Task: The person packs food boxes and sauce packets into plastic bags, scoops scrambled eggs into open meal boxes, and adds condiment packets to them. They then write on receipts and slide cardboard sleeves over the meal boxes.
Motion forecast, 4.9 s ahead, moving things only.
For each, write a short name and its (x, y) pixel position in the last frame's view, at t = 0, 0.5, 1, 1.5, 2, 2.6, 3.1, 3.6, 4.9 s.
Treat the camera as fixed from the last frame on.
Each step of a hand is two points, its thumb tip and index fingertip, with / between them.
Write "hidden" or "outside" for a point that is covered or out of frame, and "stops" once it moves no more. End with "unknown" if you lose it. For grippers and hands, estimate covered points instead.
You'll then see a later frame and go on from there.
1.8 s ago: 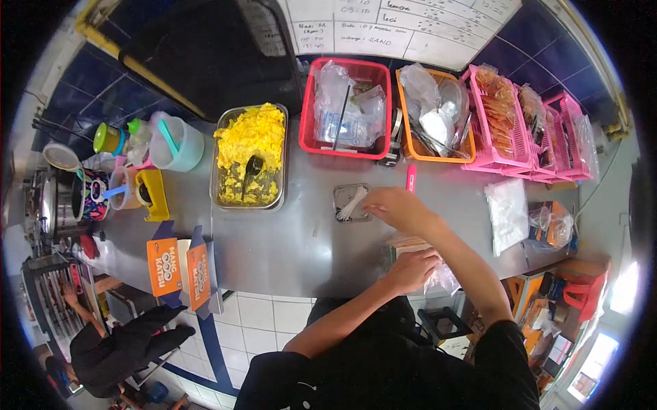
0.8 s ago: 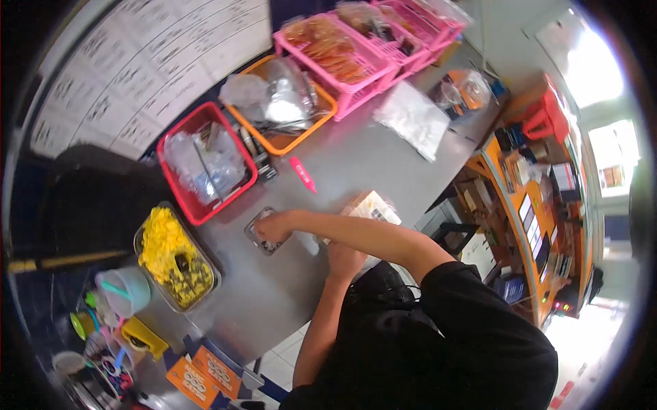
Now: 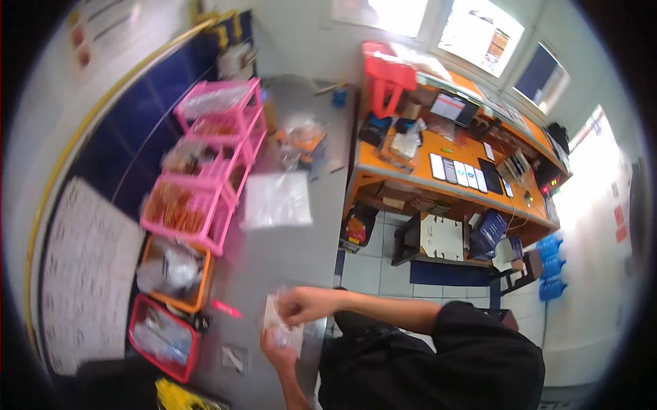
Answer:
food box in clear plastic bag: (281, 323) (312, 255) (319, 239) (322, 236) (332, 238) (330, 237) (334, 232) (329, 228) (330, 238)
thin white bag tie: hidden (353, 254) hidden hidden hidden hidden hidden (329, 231) hidden
left hand: (282, 330)/(276, 326) (304, 256)/(299, 256) (314, 248)/(305, 250) (321, 244)/(311, 243) (328, 234)/(322, 228) (303, 245)/(301, 245) (314, 241)/(311, 239) stops
right hand: (290, 323)/(289, 321) (370, 246)/(365, 250) (327, 227)/(326, 225) (329, 237)/(321, 231) (326, 235)/(319, 229) (338, 240)/(330, 235) (333, 231)/(325, 231) (333, 230)/(329, 231) (326, 222)/(325, 220)

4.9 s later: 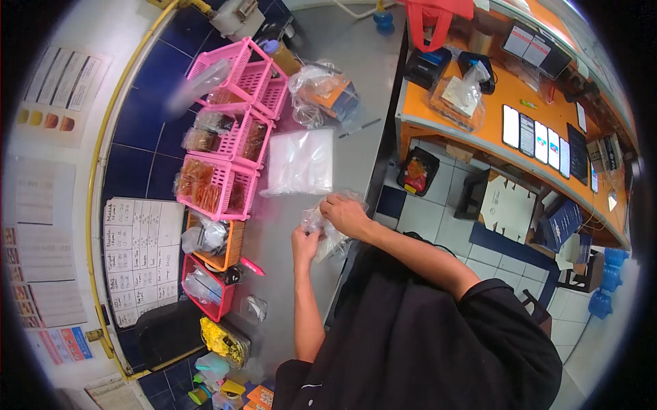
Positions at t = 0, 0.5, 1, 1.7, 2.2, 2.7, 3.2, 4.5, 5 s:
food box in clear plastic bag: (333, 225) (332, 225) (342, 219) (342, 203) (330, 225) (342, 209) (393, 112) (370, 64) (370, 64)
left hand: (318, 224)/(319, 221) (319, 225)/(320, 219) (317, 227)/(318, 218) (324, 236)/(315, 231) (324, 228)/(313, 223) (350, 197)/(349, 190) (407, 85)/(402, 81) (416, 317)/(410, 312) (349, 396)/(345, 395)
right hand: (326, 211)/(327, 207) (334, 215)/(322, 209) (325, 217)/(326, 213) (336, 228)/(343, 223) (333, 231)/(335, 225) (399, 184)/(384, 163) (420, 108)/(421, 107) (474, 211)/(477, 215) (391, 293)/(395, 287)

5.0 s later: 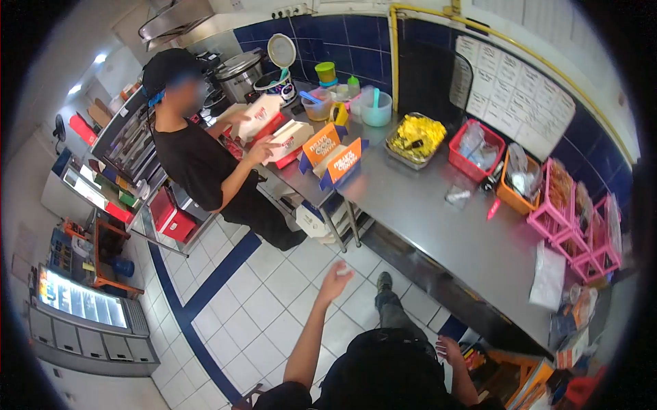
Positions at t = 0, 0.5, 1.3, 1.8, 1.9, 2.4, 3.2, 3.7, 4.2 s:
orange meal box with rice and chicken: (344, 164) (341, 160) (360, 171) (403, 196) (411, 203) (413, 203) (424, 201) (424, 208) (424, 208)
orange meal box with rice and chicken: (322, 147) (322, 147) (322, 156) (332, 160) (335, 157) (367, 169) (384, 181) stops
white paper receipt: hidden hidden (322, 94) (322, 94) (322, 94) (322, 94) (322, 94) (437, 157) (443, 173)
left hand: (353, 269)/(342, 258) (343, 180)/(339, 175) (300, 155)/(300, 157) (321, 147)/(319, 141) (323, 150)/(319, 140) (352, 174)/(343, 151) (353, 218)/(351, 219) (403, 184)/(404, 180) (436, 175)/(431, 174)
right hand: (441, 333)/(438, 336) (401, 212)/(398, 217) (366, 183)/(370, 188) (409, 210)/(414, 212) (414, 217)/(419, 219) (423, 212)/(427, 216) (445, 210)/(449, 208) (434, 190)/(434, 195) (456, 182)/(461, 179)

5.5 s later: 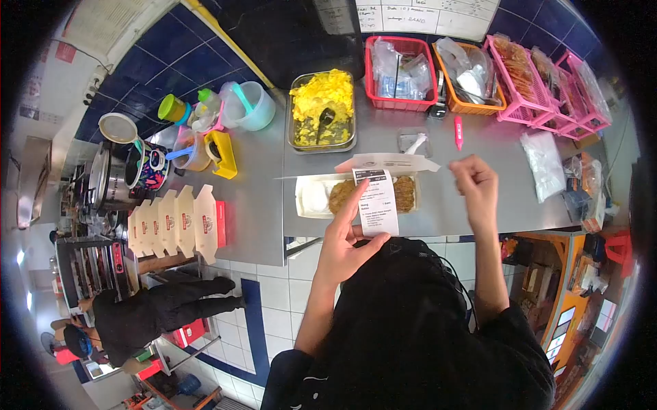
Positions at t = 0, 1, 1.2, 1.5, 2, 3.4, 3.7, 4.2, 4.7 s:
white paper receipt: (377, 203) (246, 206) (248, 214) (245, 213) (236, 229) (248, 218) (257, 228) stops
black serving scoop: (325, 120) (324, 118) (309, 115) (325, 96) (319, 130) (402, 185) (395, 178) (393, 176) (387, 171)
left hand: (388, 236)/(366, 178) (227, 202)/(207, 183) (226, 207)/(208, 192) (222, 204)/(207, 189) (214, 217)/(201, 203) (247, 218)/(234, 196) (261, 231)/(246, 206) (264, 233)/(251, 208) (257, 228)/(244, 205)
right hand: (453, 165)/(454, 169) (315, 124)/(327, 124) (314, 124)/(319, 117) (332, 112)/(328, 101) (330, 132)/(331, 132) (414, 193)/(406, 196) (394, 192)/(396, 191) (397, 191)/(400, 188) (391, 185)/(392, 182)

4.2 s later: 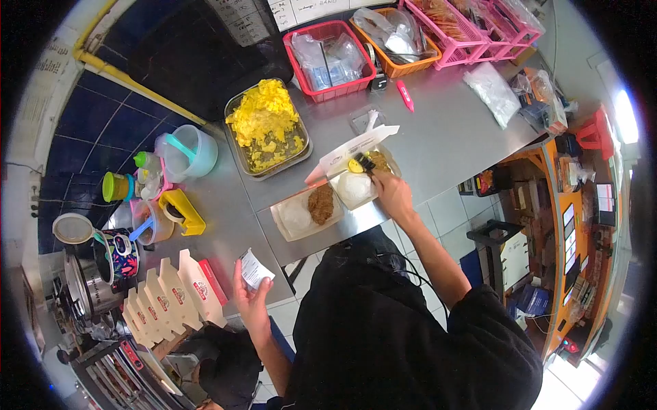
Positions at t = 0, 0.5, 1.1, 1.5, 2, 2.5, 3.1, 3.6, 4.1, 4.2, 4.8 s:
white paper receipt: (255, 270) (246, 268) (249, 268) (237, 279) (239, 310) (243, 325) (231, 310) (240, 315) (242, 316) stops
black serving scoop: (364, 163) (356, 161) (364, 157) (361, 133) (273, 117) (280, 134) (283, 129) (286, 127) (273, 152) (275, 153) (283, 142)
left hand: (267, 278)/(241, 258) (257, 276)/(232, 258) (260, 274)/(235, 257) (248, 283)/(222, 269) (250, 313)/(227, 306) (251, 323)/(232, 320) (242, 311)/(220, 303) (250, 317)/(228, 310) stops
right hand: (375, 177)/(375, 173) (367, 174)/(366, 170) (378, 173)/(377, 165) (386, 147)/(378, 143) (288, 131)/(290, 130) (288, 134)/(291, 132) (290, 126)/(290, 121) (289, 122)/(291, 120) (285, 144)/(283, 143) (284, 144)/(283, 143) (286, 135)/(291, 135)

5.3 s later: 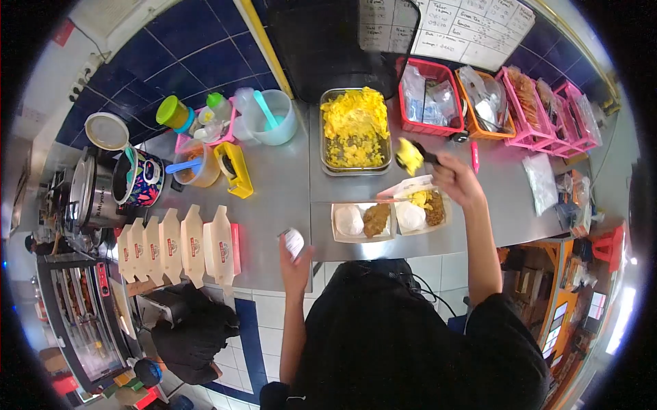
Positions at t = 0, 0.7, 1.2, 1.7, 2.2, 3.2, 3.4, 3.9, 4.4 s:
white paper receipt: (293, 243) hidden hidden (322, 211) (279, 258) (275, 293) (275, 285) (283, 269) (284, 278)
black serving scoop: (415, 156) (375, 204) (379, 206) (379, 208) (369, 210) (369, 153) (371, 145) (388, 231) (378, 220)
left hand: (310, 247)/(285, 232) (358, 218)/(321, 200) (356, 219)/(318, 200) (350, 220)/(313, 206) (286, 259)/(268, 251) (269, 291)/(264, 288) (270, 284)/(264, 279) (274, 266)/(272, 262) (275, 275)/(275, 272)
right hand: (443, 152)/(446, 162) (382, 224)/(382, 215) (390, 227)/(389, 217) (388, 223)/(388, 217) (384, 226)/(382, 219) (382, 146)/(379, 143) (390, 139)/(387, 140) (412, 233)/(407, 240) (397, 215)/(391, 223)

